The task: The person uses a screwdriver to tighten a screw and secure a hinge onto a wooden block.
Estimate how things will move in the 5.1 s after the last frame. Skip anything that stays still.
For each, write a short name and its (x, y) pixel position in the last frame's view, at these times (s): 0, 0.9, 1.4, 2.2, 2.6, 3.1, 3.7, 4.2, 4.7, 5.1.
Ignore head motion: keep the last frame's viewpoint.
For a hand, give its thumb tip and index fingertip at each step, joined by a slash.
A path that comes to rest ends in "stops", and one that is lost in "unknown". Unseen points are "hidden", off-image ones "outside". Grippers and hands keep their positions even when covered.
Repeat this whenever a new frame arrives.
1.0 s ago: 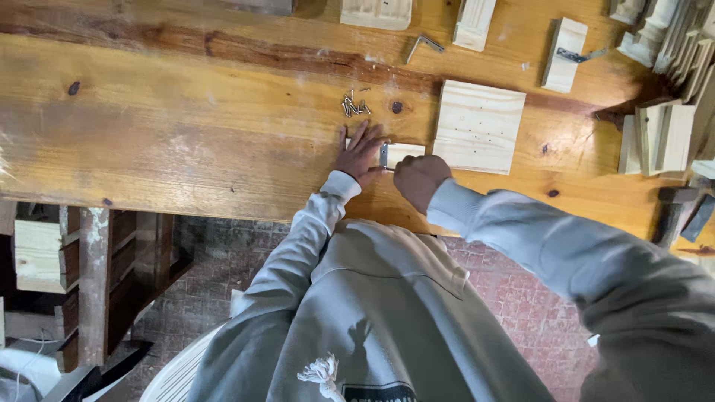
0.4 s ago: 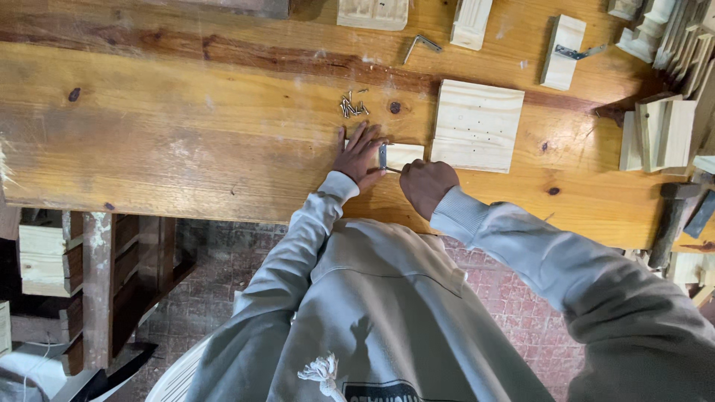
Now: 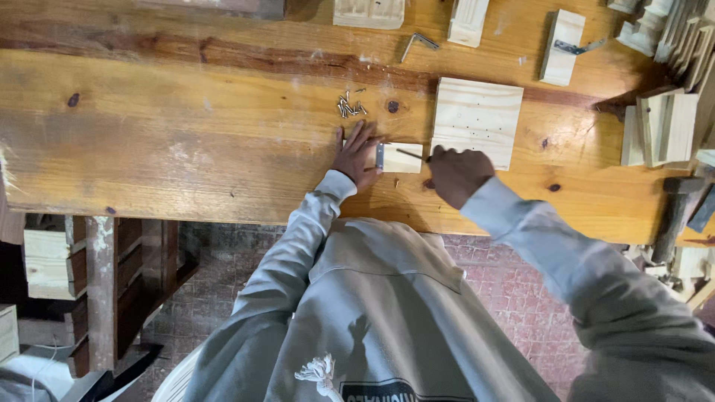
black and yellow screwdriver: (422, 157) (436, 194) (436, 194) (436, 194) (436, 194) (436, 194) (432, 184) (433, 193) (447, 184) (420, 167)
small metal screw: (395, 182) (394, 177) (394, 174) hidden hidden hidden (379, 154) stops
left hand: (384, 172)/(383, 140) (382, 175)/(385, 140) (382, 175)/(386, 141) (381, 175)/(382, 142) (380, 176)/(381, 144) (380, 175)/(382, 143) (384, 174)/(382, 136) (386, 157)/(382, 141) stops
right hand: (442, 176)/(444, 166) (382, 206)/(387, 194) (394, 174)/(394, 170) (379, 153)/(381, 151) (381, 156)/(380, 152) (381, 155)/(385, 152) (420, 180)/(431, 181) (429, 207)/(442, 204) (447, 194)/(457, 189) (427, 170)/(435, 168)

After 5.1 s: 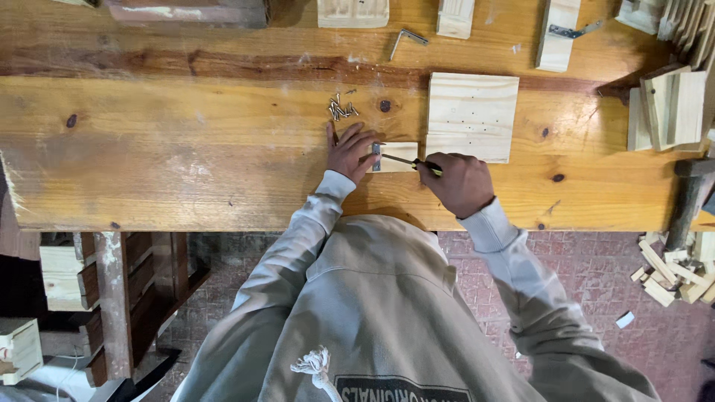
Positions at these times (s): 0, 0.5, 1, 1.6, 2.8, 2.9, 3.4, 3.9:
black and yellow screwdriver: (414, 163) (408, 159) (401, 157) (390, 151) (381, 146) (378, 149) (376, 151) (373, 152)
right hand: (421, 167)/(430, 164) (410, 160)/(422, 163) (402, 159)/(418, 162) (409, 161)/(402, 154) (389, 162)/(391, 155) (391, 166)/(384, 162) (379, 164)/(378, 143) (405, 156)/(384, 148)

